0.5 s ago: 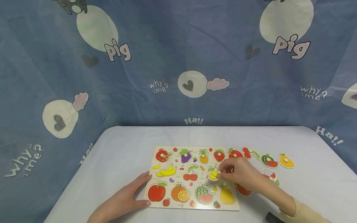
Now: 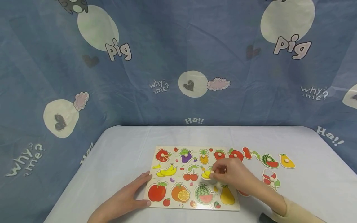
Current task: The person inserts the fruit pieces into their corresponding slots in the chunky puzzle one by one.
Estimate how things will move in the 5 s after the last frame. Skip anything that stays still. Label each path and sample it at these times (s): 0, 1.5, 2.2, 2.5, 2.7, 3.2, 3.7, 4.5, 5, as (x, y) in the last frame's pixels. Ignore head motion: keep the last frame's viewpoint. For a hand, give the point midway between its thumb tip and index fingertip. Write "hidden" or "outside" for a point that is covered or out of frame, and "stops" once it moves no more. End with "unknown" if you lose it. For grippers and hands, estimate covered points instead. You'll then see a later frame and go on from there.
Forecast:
yellow banana puzzle piece: (209, 173) (186, 172) (178, 172) (175, 171) (173, 170) (167, 171) stops
right hand: (206, 175) (184, 174) (177, 173) (173, 172) (171, 172) (165, 170) (162, 170) stops

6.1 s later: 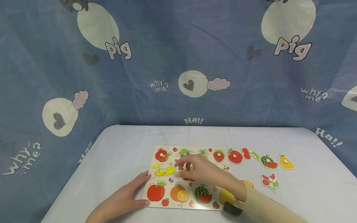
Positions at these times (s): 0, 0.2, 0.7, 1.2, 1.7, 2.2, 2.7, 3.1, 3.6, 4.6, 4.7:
right hand: (172, 170) (176, 170) (186, 166) (198, 163) (210, 160) (220, 157) (229, 155) (237, 152) (241, 150) (242, 153) (242, 153)

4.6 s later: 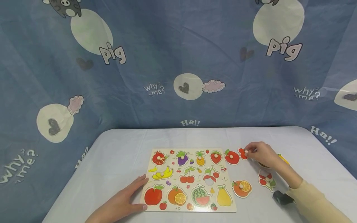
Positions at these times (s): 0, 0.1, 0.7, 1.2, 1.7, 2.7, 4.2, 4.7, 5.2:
red cherry puzzle piece: (245, 154) (245, 154) (245, 153) (242, 153) (236, 153) (224, 157) (203, 171) (197, 175) (192, 176)
right hand: (239, 153) (239, 153) (238, 152) (236, 151) (230, 151) (218, 156) (196, 170) (191, 174) (185, 175)

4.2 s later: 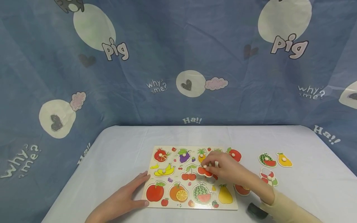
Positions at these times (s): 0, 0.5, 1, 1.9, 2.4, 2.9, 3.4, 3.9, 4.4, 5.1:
red cherry puzzle piece: (205, 169) (199, 173) (194, 174) (189, 174) stops
right hand: (198, 168) (193, 172) (187, 172) (182, 172) (181, 173) (186, 170) (194, 168) (206, 168) (222, 171) (242, 171)

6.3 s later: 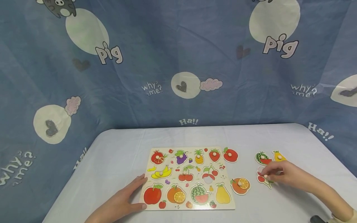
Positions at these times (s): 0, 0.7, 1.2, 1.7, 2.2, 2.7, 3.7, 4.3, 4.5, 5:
red and white lychee puzzle piece: (265, 177) (264, 177) (265, 174) (263, 174) (260, 176) (256, 177) (240, 177) (233, 177) (228, 179) (221, 177)
right hand: (258, 177) (258, 177) (259, 175) (258, 175) (255, 177) (249, 178) (234, 176) (226, 176) (223, 178) (216, 177)

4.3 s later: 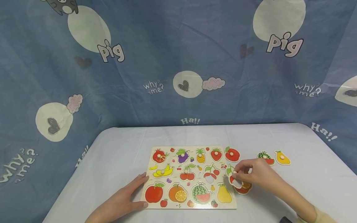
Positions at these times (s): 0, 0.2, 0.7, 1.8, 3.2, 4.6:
red and white lychee puzzle piece: (235, 177) (230, 179) (223, 177) (214, 176) (211, 174) (211, 173)
right hand: (228, 176) (225, 177) (218, 176) (210, 174) (205, 173) (216, 164)

